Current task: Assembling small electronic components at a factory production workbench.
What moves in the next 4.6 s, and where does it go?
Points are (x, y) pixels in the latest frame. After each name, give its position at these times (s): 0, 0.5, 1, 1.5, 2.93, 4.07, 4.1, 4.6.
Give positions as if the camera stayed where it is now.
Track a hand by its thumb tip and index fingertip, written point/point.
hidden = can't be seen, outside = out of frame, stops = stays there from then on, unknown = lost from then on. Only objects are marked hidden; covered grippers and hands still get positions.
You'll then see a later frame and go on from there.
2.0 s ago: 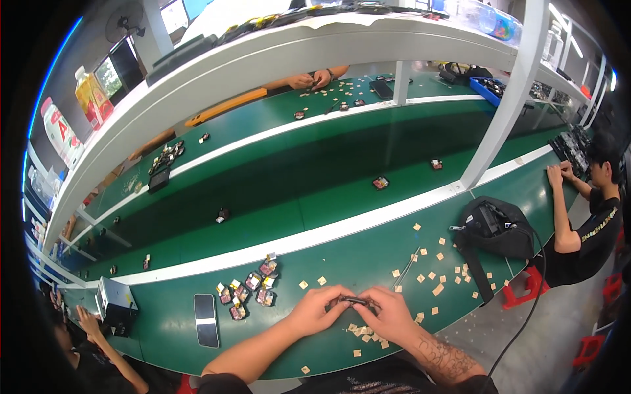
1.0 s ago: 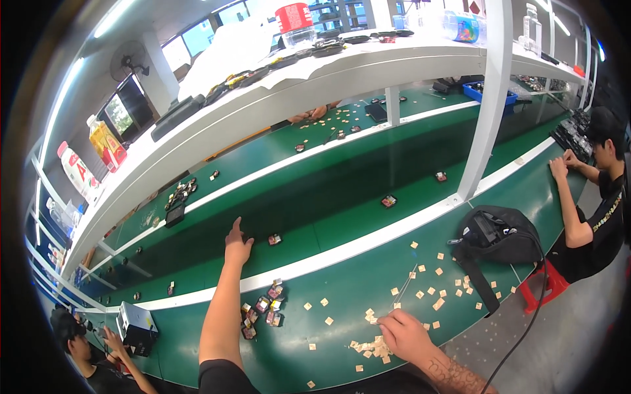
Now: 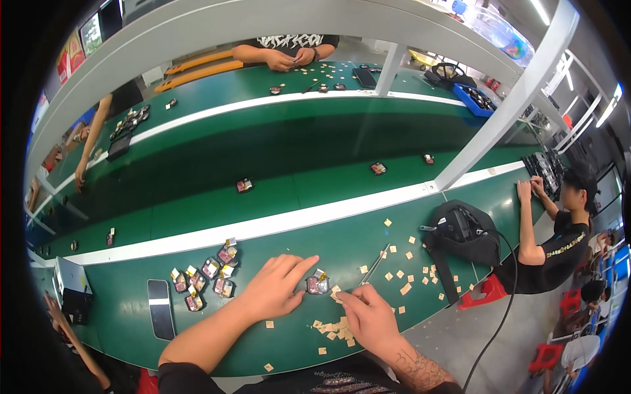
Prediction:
small black electronic module: (317, 285) (318, 289) (317, 296) (319, 294) (312, 297) stops
metal tweezers: hidden (342, 289) (343, 296) (350, 303) (342, 305) (341, 303) (339, 303) (337, 308)
left hand: (302, 295)/(317, 258) (318, 304)/(331, 268) (316, 310)/(320, 292) (311, 308)/(319, 302) (317, 311)/(318, 299) (318, 311)/(322, 297) stops
right hand: (346, 306)/(339, 294) (340, 295)/(341, 284) (334, 298)/(331, 288) (340, 307)/(336, 295) (332, 306)/(329, 294) (331, 303)/(330, 297) (330, 302)/(329, 296) (328, 308)/(328, 302)

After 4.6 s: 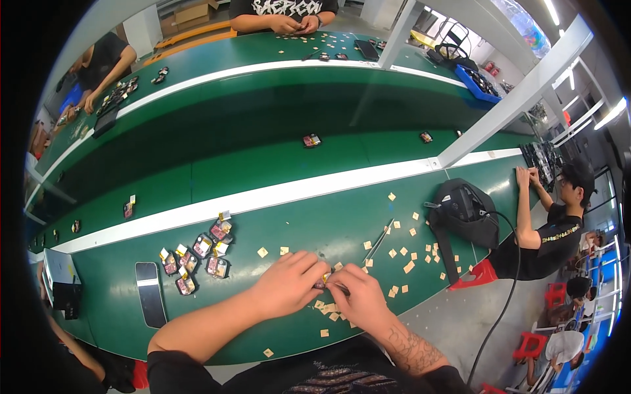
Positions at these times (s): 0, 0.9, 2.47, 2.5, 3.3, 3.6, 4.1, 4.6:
small black electronic module: (323, 282) (326, 280) (258, 136) stops
small black electronic module: (221, 229) (221, 229) (221, 229) (221, 229) (297, 239) (316, 272) (324, 275) (320, 278)
metal tweezers: (340, 287) (344, 301) (369, 266) (369, 265) (348, 271) (342, 286) (335, 283) (339, 274)
left hand: (320, 292)/(326, 273) (321, 293)/(327, 275) (220, 203)/(212, 173) (222, 222)/(216, 189) (292, 254)/(299, 228) (313, 287)/(324, 257) (314, 292)/(326, 267) (314, 293)/(328, 263)
right hand: (331, 286)/(331, 280) (336, 302)/(330, 280) (371, 268)/(361, 262) (371, 267)/(361, 261) (354, 276)/(345, 265) (343, 289)/(344, 284) (335, 286)/(338, 282) (335, 289)/(330, 275)

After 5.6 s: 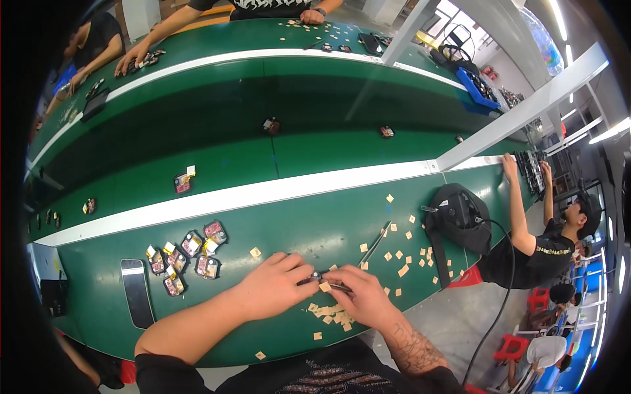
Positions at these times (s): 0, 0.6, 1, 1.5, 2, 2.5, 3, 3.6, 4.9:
small black electronic module: (317, 279) (317, 282) (317, 284) (316, 284) (316, 287) (316, 286) (318, 286) (330, 285) (239, 155)
small black electronic module: (182, 182) (182, 182) (182, 182) (182, 182) (182, 182) (182, 182) (182, 182) (182, 182) (289, 169)
metal tweezers: (340, 288) (334, 284) (337, 283) (336, 282) (333, 286) (328, 286) (328, 295) (337, 290) hidden
left hand: (302, 293)/(309, 287) (307, 297)/(314, 282) (312, 298)/(311, 280) (313, 299)/(310, 282) (309, 298)/(310, 281) (307, 299)/(307, 281) (308, 297)/(306, 281) (315, 299)/(311, 284) (265, 177)/(264, 146)
right hand: (330, 290)/(326, 275) (320, 287)/(321, 274) (322, 287)/(324, 273) (321, 286)/(322, 272) (319, 287)/(320, 278) (317, 284)/(316, 278) (321, 293)/(321, 273) (319, 286)/(321, 273) (334, 288)/(337, 287)

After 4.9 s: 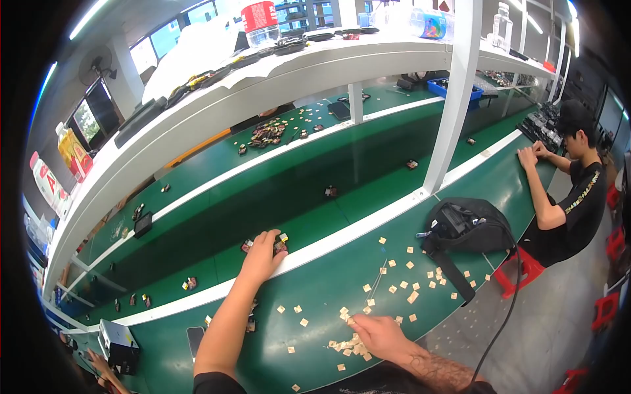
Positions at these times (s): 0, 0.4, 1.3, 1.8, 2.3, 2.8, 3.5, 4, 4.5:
small black electronic module: (279, 246) (309, 295) (301, 313) (305, 314) (300, 310) (308, 313) stops
left hand: (286, 256)/(278, 234) (312, 305)/(316, 277) (335, 322)/(340, 297) (335, 324)/(341, 302) (335, 323)/(336, 300) (337, 326)/(339, 303) (337, 326)/(337, 304) (338, 327)/(338, 306) (338, 331)/(339, 320)
right hand: (352, 326)/(356, 325) (358, 323)/(353, 317) (352, 314)/(351, 312) (355, 315)/(354, 313) (349, 320)/(351, 310) (355, 316)/(353, 311) (355, 309)/(356, 306) (351, 320)/(353, 313) (353, 318)/(352, 313)

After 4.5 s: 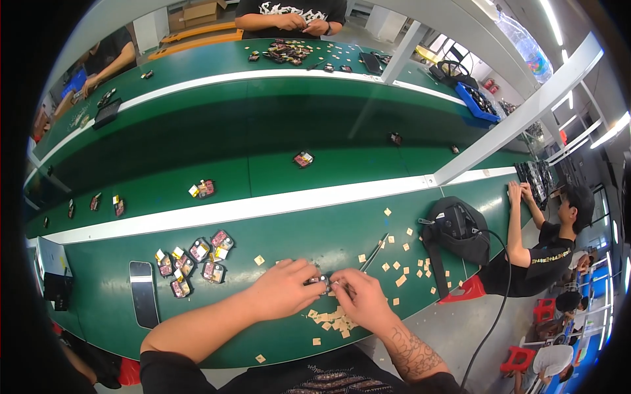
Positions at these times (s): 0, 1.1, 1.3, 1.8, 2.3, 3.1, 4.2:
small black electronic module: (323, 283) (325, 282) (329, 283) (331, 285) (338, 286) (320, 184) (319, 154)
small black electronic module: (204, 189) (204, 189) (204, 189) (204, 189) (204, 189) (204, 189) (269, 182)
metal tweezers: (344, 289) (333, 286) (336, 288) (337, 290) (346, 291) (369, 281) (368, 278)
left hand: (315, 298)/(320, 286) (314, 298)/(318, 287) (315, 300)/(321, 285) (316, 301)/(319, 287) (315, 297)/(324, 281) (296, 188)/(299, 181) (258, 192)/(272, 173)
right hand: (335, 287)/(336, 281) (329, 291)/(328, 279) (328, 291)/(327, 278) (329, 290)/(326, 281) (334, 288)/(334, 274) (355, 279)/(361, 264) (370, 282)/(364, 270)

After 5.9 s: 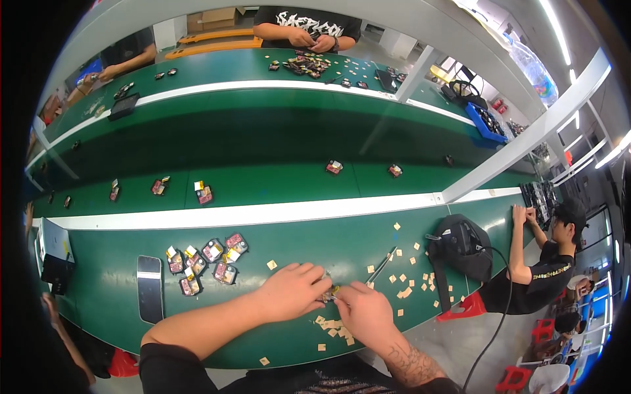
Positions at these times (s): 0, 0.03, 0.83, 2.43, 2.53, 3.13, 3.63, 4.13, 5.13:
metal tweezers: (337, 297) (336, 297) (343, 304) (347, 303) (351, 304) (351, 302) (344, 302) (346, 300) (340, 312)

